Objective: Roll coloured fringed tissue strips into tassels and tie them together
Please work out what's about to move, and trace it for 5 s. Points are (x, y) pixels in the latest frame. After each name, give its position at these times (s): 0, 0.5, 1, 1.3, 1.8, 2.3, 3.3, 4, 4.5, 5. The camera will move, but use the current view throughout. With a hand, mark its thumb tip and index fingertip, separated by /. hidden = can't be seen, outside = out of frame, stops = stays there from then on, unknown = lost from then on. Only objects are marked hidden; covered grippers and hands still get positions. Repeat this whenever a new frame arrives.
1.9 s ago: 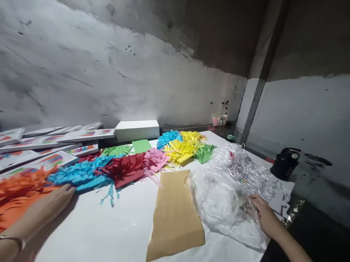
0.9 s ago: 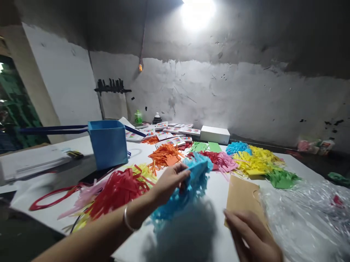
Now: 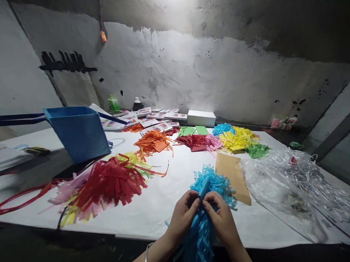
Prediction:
stack of blue fringed tissue: (206, 204) (204, 204) (204, 205) (205, 205) (205, 205) (204, 203) hidden (177, 137) stops
blue fringed tissue sheet: hidden hidden hidden hidden hidden hidden hidden hidden (216, 201) (221, 215)
left hand: (202, 199)/(201, 198) (202, 197)/(202, 200) (203, 198)/(201, 196) (202, 197)/(202, 197) (201, 196)/(201, 196) (194, 195)/(202, 193) unknown
right hand: (205, 199)/(204, 205) (207, 203)/(203, 198) (204, 199)/(204, 206) (207, 198)/(203, 201) (205, 197)/(208, 204) (211, 192)/(202, 189) unknown

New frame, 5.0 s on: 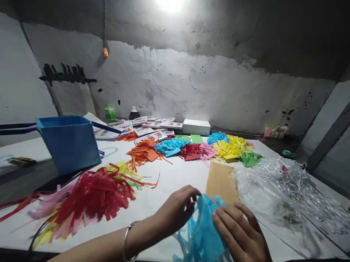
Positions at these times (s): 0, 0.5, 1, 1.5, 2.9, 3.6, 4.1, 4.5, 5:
blue fringed tissue sheet: (207, 229) (206, 237) (205, 230) (223, 221) (181, 225) (186, 226) (190, 225) (186, 221) (185, 226)
left hand: (191, 205)/(201, 201) (182, 234)/(191, 227) (193, 193)/(201, 213) (226, 241)/(227, 243) (143, 228)/(150, 228) (177, 240)/(180, 248) (178, 213)/(179, 221) (179, 213)/(180, 214) (176, 231)/(177, 236)
right hand: (229, 235)/(212, 219) (228, 231)/(217, 216) (233, 228)/(220, 216) (250, 212)/(235, 199) (203, 247)/(194, 243) (197, 242)/(191, 236) (203, 225)/(201, 229) (194, 228)/(187, 232) (194, 230)/(190, 235)

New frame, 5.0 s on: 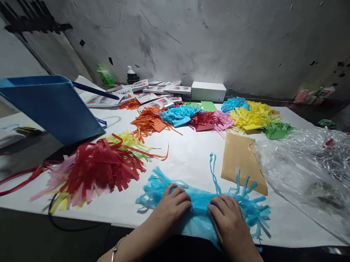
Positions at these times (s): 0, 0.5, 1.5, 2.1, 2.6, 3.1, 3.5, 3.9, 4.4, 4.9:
blue fringed tissue sheet: (200, 201) (197, 197) (197, 202) (194, 202) (197, 202) (199, 201) (208, 166) (305, 190) (269, 232) outside
blue fringed tissue sheet: (197, 224) (197, 224) (197, 224) (197, 224) (197, 224) (197, 224) (207, 196) (202, 180) (192, 167) (192, 167)
left hand: (191, 204)/(191, 208) (187, 192)/(185, 197) (186, 197)/(185, 201) (190, 199)/(191, 203) (187, 198)/(189, 202) (195, 198)/(191, 202) (195, 218)/(208, 201) (192, 195)/(197, 182) (264, 222)/(266, 222) outside
right hand: (212, 209)/(206, 210) (208, 194)/(205, 195) (210, 199)/(208, 205) (200, 202)/(195, 208) (208, 199)/(205, 202) (204, 202)/(200, 206) (219, 181)/(216, 180) (328, 193)/(308, 185) (312, 255)/(279, 225) outside

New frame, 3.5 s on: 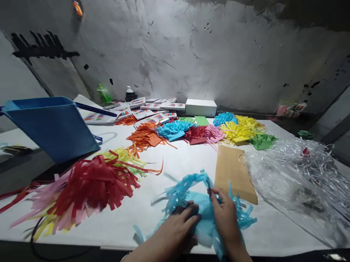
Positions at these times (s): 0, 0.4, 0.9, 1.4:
blue fringed tissue sheet: (201, 178) (286, 195) (254, 236) outside
blue fringed tissue sheet: (201, 209) (196, 194) (186, 180) (186, 180)
left hand: (191, 236)/(203, 215) (188, 211)/(192, 196) (246, 224)/(250, 225) outside
right hand: (212, 192)/(209, 192) (303, 196)/(289, 190) (289, 252)/(263, 229) outside

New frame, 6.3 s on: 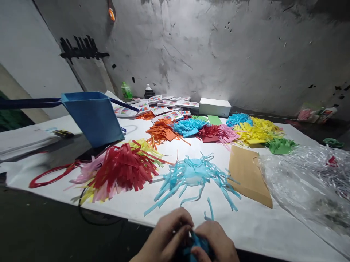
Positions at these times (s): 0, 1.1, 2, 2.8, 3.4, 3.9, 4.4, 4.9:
blue fringed tissue sheet: (196, 244) (136, 160) stops
blue fringed tissue sheet: (194, 173) (194, 187) (193, 197) (197, 208) (197, 207) (199, 212) (198, 219) (194, 218)
left hand: (186, 221)/(187, 227) (181, 167)/(182, 160) (182, 205)/(192, 207) (184, 214)/(191, 218) (187, 206)/(189, 200) (190, 209)/(194, 216) (185, 213)/(194, 209) (182, 214)/(190, 205)

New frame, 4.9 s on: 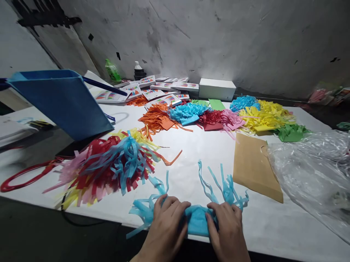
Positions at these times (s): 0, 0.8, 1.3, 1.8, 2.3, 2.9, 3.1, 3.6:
blue fringed tissue sheet: (197, 220) (196, 223) (198, 223) (202, 217) (202, 217) (202, 232) (200, 230) (202, 238)
left hand: (183, 216)/(192, 206) (188, 218)/(194, 215) (187, 221)/(189, 229) (191, 205)/(188, 211) (194, 208)/(196, 212) (187, 231)/(191, 239) (187, 226)/(187, 234) (193, 236)/(194, 243)
right hand: (210, 213)/(206, 208) (199, 236)/(197, 228) (214, 228)/(209, 233) (216, 214)/(212, 217) (211, 227)/(205, 219) (216, 237)/(212, 236) (218, 227)/(214, 231) (215, 242)/(211, 244)

